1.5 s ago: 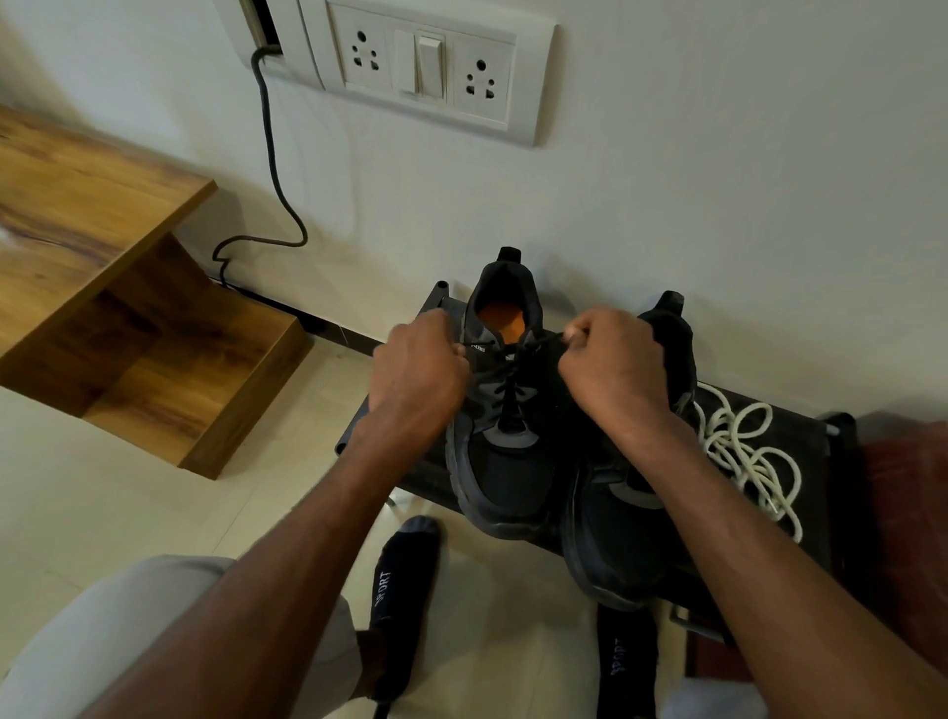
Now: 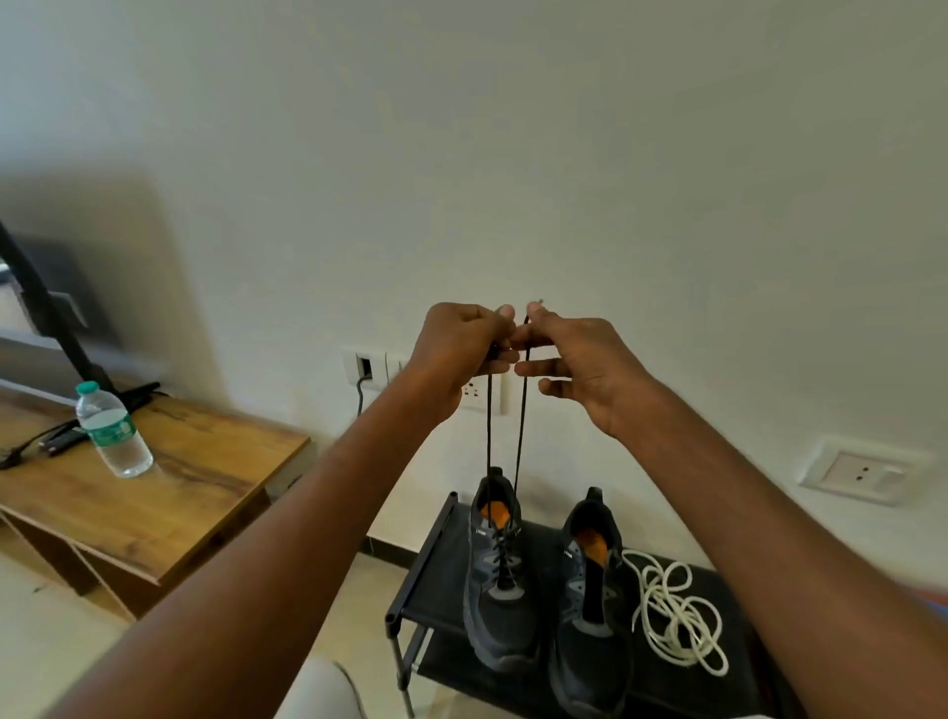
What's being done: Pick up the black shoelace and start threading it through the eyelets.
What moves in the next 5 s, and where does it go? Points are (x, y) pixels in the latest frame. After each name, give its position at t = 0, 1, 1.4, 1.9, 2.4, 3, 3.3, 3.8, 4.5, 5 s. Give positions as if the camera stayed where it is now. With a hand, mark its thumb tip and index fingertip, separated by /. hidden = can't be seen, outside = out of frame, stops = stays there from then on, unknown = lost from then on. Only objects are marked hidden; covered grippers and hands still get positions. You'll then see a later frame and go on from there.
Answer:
black shoelace: (504, 489) (502, 473) (503, 502) (501, 545) (504, 548) (507, 543) (500, 544) (508, 541) (509, 511) (508, 518)
left hand: (502, 316)/(507, 335) (500, 311)/(486, 288) (469, 361)/(468, 337) (480, 516)/(474, 534) (467, 535)/(471, 538) (449, 535)/(442, 540) (443, 498)/(426, 524) (402, 491)/(393, 509) (506, 414)/(511, 435) (504, 448)/(505, 468)
right hand: (530, 313)/(511, 337) (509, 320)/(513, 316) (533, 369)/(530, 369) (521, 528)/(522, 520) (543, 527)/(538, 535) (550, 527)/(546, 540) (554, 523)/(563, 535) (593, 507)/(595, 523) (529, 431)/(513, 445) (523, 459)/(508, 482)

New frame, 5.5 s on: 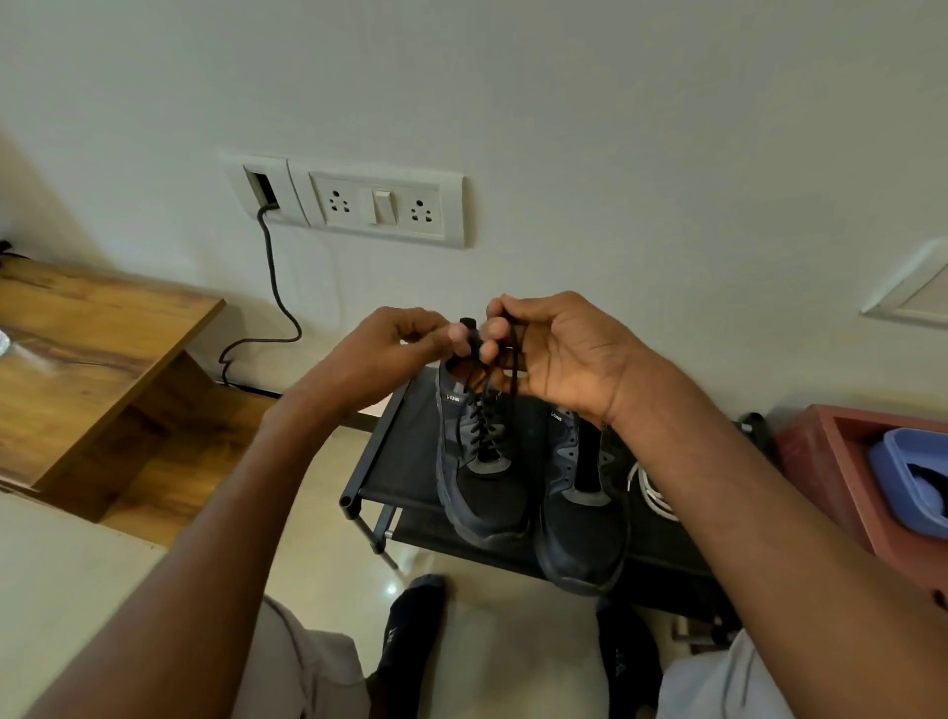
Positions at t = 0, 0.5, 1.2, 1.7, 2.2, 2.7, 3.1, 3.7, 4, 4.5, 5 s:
black shoelace: (484, 385) (498, 313) (477, 389) (477, 404) (469, 412) (471, 411) (478, 414) (473, 417) (468, 418) (473, 414) (478, 391)
left hand: (463, 341)/(464, 349) (478, 379)/(492, 385) (445, 317)/(450, 327) (419, 403)/(387, 420) (466, 401)/(450, 376) (444, 396)/(449, 385) (455, 390)/(447, 404) (468, 345)/(465, 391) (478, 362)/(476, 383) (472, 348)/(471, 367) (496, 316)/(487, 366)
right hand: (500, 307)/(491, 315) (537, 177)/(518, 214) (534, 351)/(520, 336) (538, 380)/(529, 378) (475, 403)/(466, 391) (501, 388)/(480, 386) (522, 382)/(513, 374) (472, 386)/(457, 386) (471, 395)/(483, 379) (476, 392)/(477, 401) (508, 299)/(494, 312)

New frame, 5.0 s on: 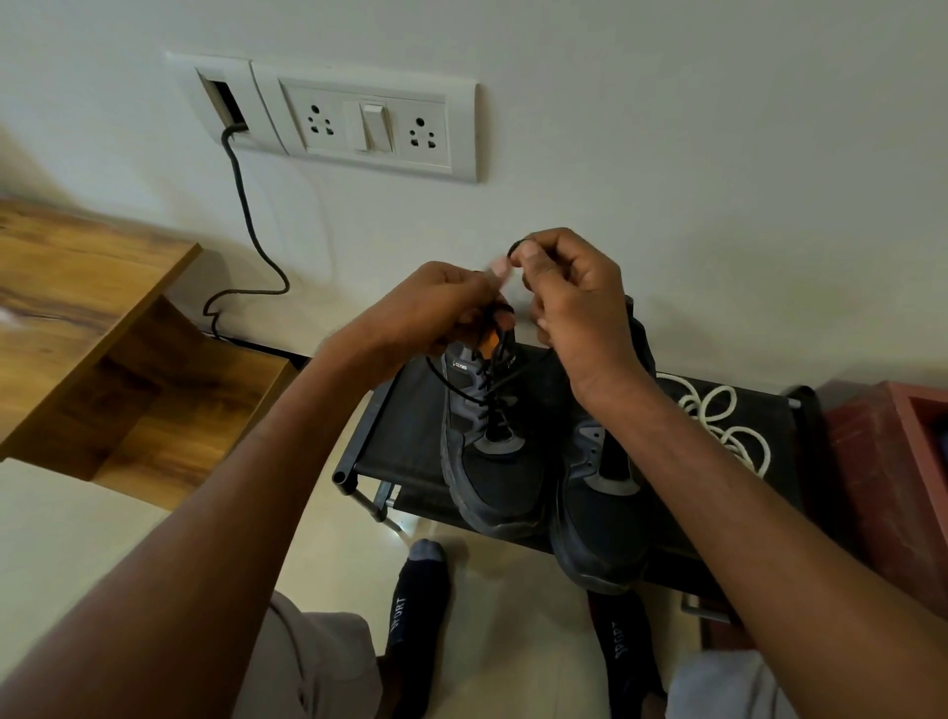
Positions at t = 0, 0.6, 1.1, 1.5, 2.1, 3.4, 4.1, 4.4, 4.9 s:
left hand: (515, 271)/(501, 332) (487, 315)/(500, 314) (480, 289)/(471, 306) (468, 285)/(471, 301) (458, 304)/(454, 326) (463, 348)/(462, 336) (441, 351)/(428, 363) (472, 326)/(459, 330) (470, 298)/(471, 317)
right hand: (530, 249)/(512, 266) (506, 329)/(487, 353) (489, 295)/(484, 322) (628, 232)/(628, 257) (560, 288)/(554, 298) (510, 345)/(511, 339) (528, 347)/(526, 357) (494, 327)/(495, 340) (512, 312)/(510, 325)

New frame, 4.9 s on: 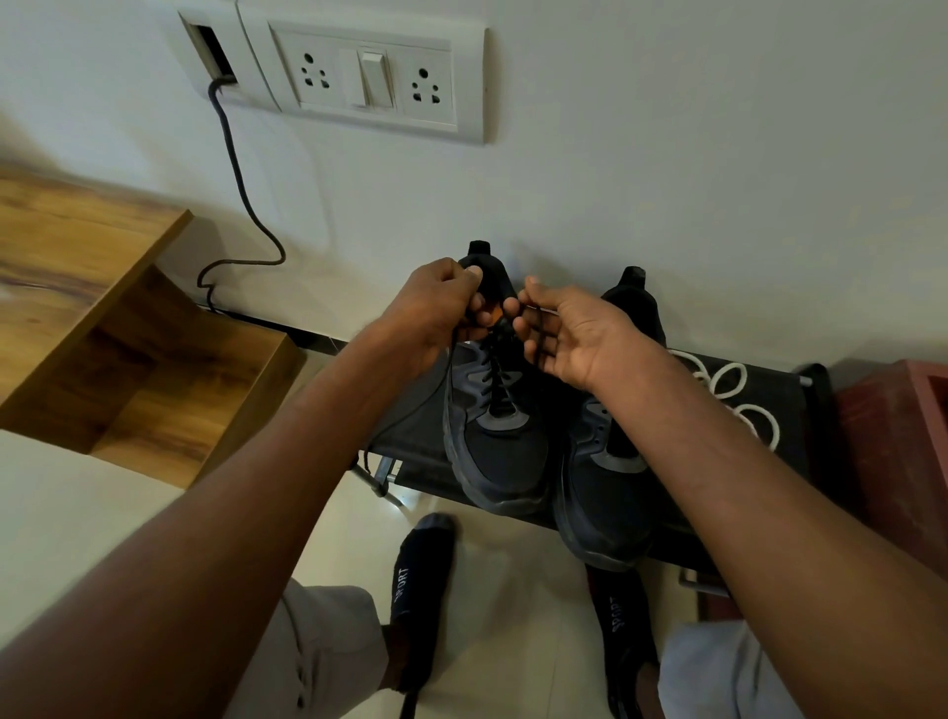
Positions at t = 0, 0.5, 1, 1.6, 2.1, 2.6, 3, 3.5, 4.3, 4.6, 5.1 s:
left hand: (475, 268)/(476, 288) (491, 295)/(499, 296) (491, 301)/(493, 302) (493, 308)/(479, 300) (468, 307)/(453, 300) (478, 314)/(471, 304) (481, 318)/(481, 318) (457, 307)/(442, 321) (429, 300)/(432, 317) (431, 305)/(428, 333) (439, 324)/(427, 346)
right hand: (519, 284)/(517, 297) (510, 307)/(490, 290) (512, 304)/(502, 284) (516, 286)/(512, 296) (504, 295)/(506, 301) (489, 297)/(498, 297) (486, 316)/(492, 305) (586, 305)/(580, 322) (574, 273)/(585, 274) (561, 294)/(559, 298) (566, 319)/(574, 322)

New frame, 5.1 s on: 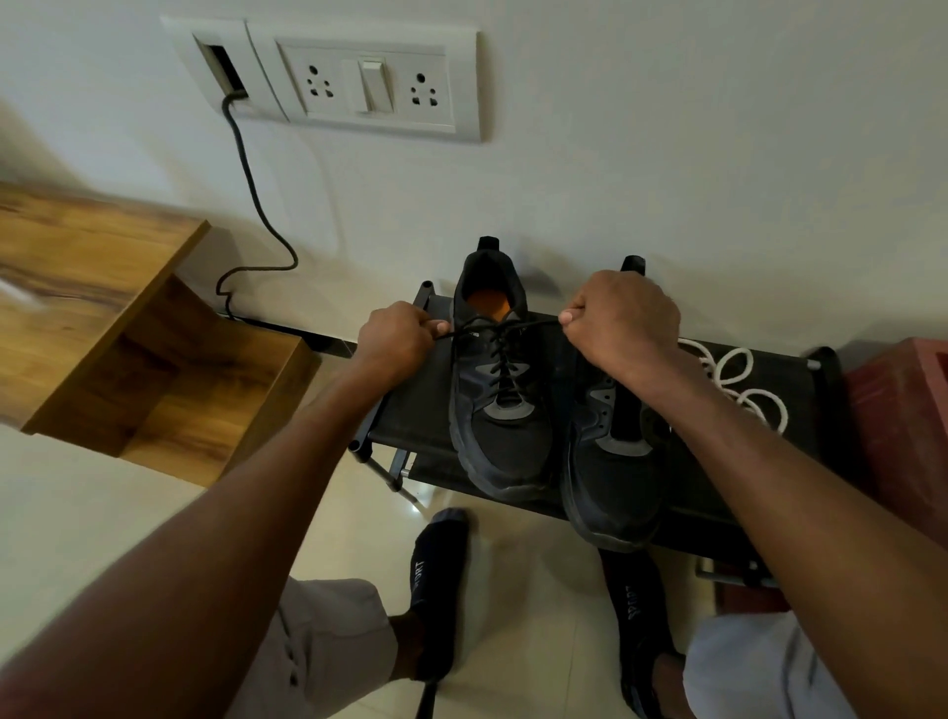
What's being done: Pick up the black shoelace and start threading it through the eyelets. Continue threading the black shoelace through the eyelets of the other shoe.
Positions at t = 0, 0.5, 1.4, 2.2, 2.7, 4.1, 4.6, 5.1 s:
black shoelace: (501, 336) (493, 349) (480, 347) stops
black shoelace: hidden hidden outside outside outside (704, 294) (689, 330) (720, 406)
left hand: (445, 318)/(434, 340) (493, 329)/(468, 338) (824, 320)/(813, 311) outside outside (671, 246)/(660, 257) (657, 281)/(653, 303) (649, 308)/(642, 326)
right hand: (568, 308)/(576, 312) (514, 387)/(517, 330) (929, 311)/(893, 299) outside outside (718, 292)/(704, 295) (683, 329)/(675, 332) (659, 353)/(651, 341)

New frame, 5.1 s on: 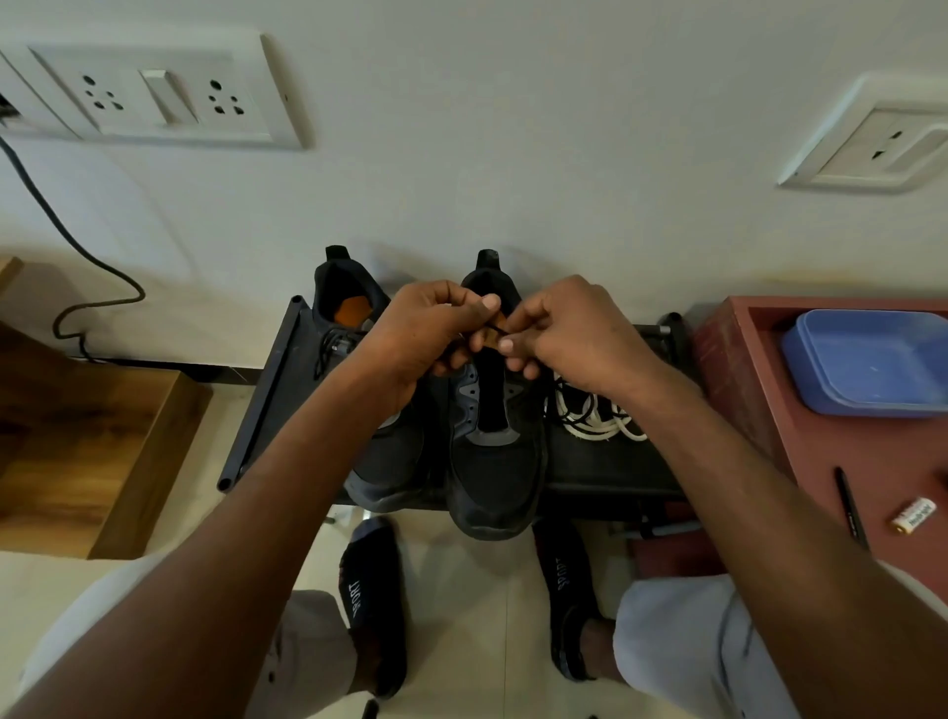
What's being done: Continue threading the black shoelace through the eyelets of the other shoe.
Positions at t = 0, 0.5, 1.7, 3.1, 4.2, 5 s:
black shoelace: (555, 388) (499, 416) (518, 423) (510, 416) (498, 407) (467, 379)
left hand: (491, 302)/(489, 319) (489, 390)/(482, 388) (494, 426)/(506, 409) (498, 423)/(508, 410) (495, 414)/(494, 413) (452, 351)/(457, 340)
right hand: (509, 344)/(501, 333) (500, 419)/(498, 413) (531, 415)/(530, 414) (519, 419)/(520, 394) (496, 391)/(490, 381) (492, 354)/(480, 358)

